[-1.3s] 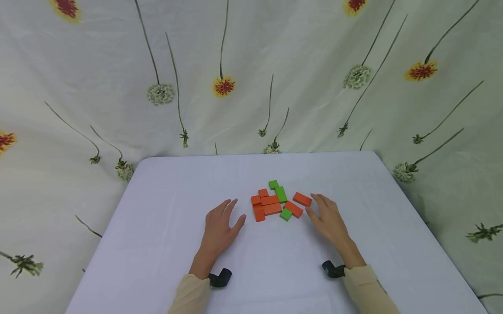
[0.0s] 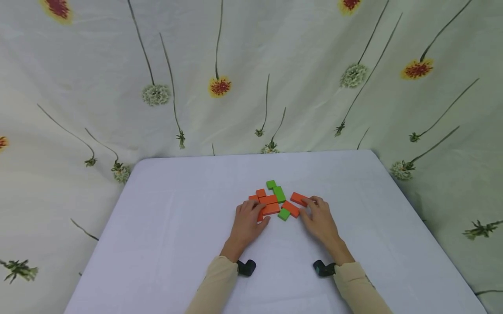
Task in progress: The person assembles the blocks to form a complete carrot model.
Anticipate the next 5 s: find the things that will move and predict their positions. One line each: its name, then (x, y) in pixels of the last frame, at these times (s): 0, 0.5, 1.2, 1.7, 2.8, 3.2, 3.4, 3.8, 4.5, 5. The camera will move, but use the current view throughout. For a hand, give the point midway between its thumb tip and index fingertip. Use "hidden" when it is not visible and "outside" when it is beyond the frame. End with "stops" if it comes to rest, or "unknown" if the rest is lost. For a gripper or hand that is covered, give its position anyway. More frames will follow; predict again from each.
orange rectangular block: (270, 209) (271, 210) (272, 213) (271, 217) (250, 223) (250, 231) stops
orange rectangular block: (299, 199) (301, 200) (304, 203) (306, 204) (295, 213) (283, 221) (277, 225) (266, 231) (260, 230) (260, 229)
left hand: (257, 211) (257, 211) (261, 219) (263, 219) (243, 223) (242, 230) stops
right hand: (292, 204) (293, 203) (294, 206) (297, 205) (287, 212) (274, 220) (268, 224) (257, 231) (251, 230) (252, 229)

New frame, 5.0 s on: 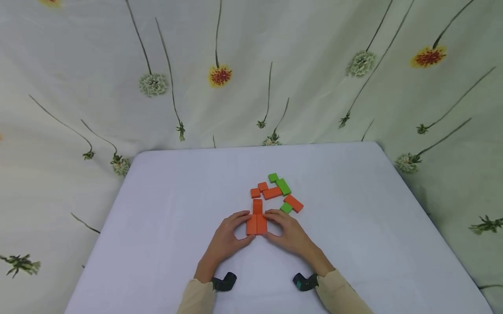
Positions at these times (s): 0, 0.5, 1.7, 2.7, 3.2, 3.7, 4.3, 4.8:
orange rectangular block: (294, 203) (294, 203) hidden (291, 204) (293, 204) (291, 207) (277, 220) (271, 226)
right hand: (253, 224) (253, 225) (272, 207) (282, 205) (283, 205) (281, 208) (267, 221) (261, 226)

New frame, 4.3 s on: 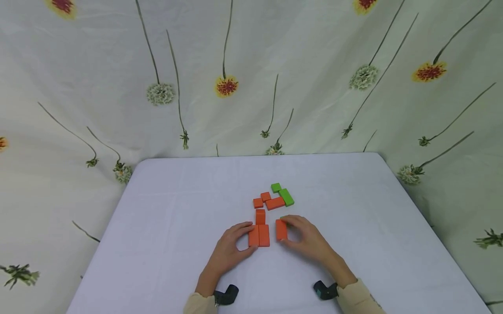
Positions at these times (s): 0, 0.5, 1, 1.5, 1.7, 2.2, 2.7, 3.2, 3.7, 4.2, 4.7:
right hand: (270, 230) (264, 236) (263, 235) (263, 233) (263, 233) (262, 232) (260, 216) (253, 202) stops

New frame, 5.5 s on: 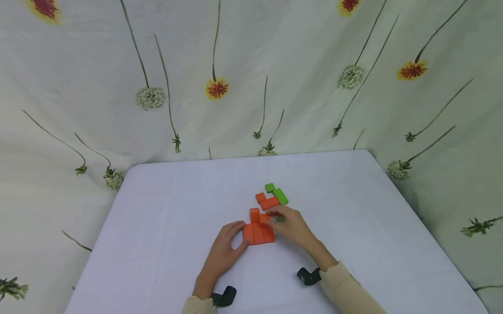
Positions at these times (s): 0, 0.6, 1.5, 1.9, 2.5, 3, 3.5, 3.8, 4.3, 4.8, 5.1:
small orange square block: (265, 219) (261, 246) (257, 250) stops
right hand: (257, 219) (253, 244) (248, 249) (248, 248) (253, 230) (255, 211) (254, 198) (253, 196) (249, 197) stops

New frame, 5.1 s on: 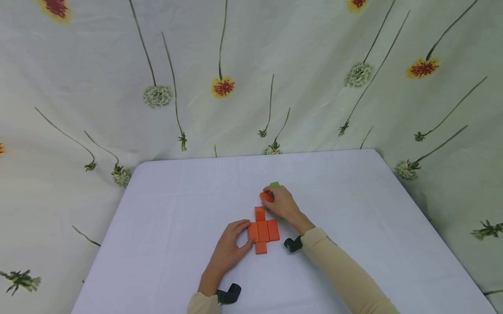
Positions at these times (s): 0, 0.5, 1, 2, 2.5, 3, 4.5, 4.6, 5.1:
small orange square block: (265, 196) (265, 192) (270, 196) (275, 215) (276, 228) (274, 241) (271, 246) stops
right hand: (254, 196) (253, 193) (258, 197) (262, 217) (263, 230) (262, 242) (259, 247) stops

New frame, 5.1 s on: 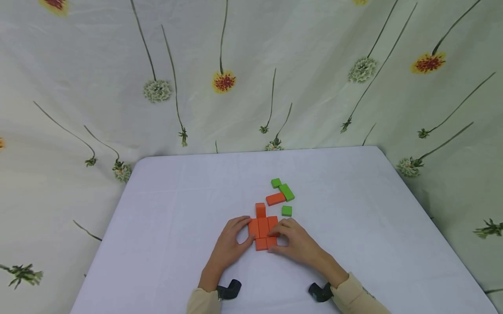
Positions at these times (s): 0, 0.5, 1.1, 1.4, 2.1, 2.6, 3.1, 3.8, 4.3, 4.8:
orange rectangular block: (276, 199) (276, 199) (276, 199) (275, 199) (275, 200) (275, 202) (275, 201) (276, 207) (277, 213) (277, 221)
right hand: (259, 242) (259, 226) (261, 209) (265, 202) (266, 199) (266, 202) (267, 202) (268, 208) (268, 214) (267, 222)

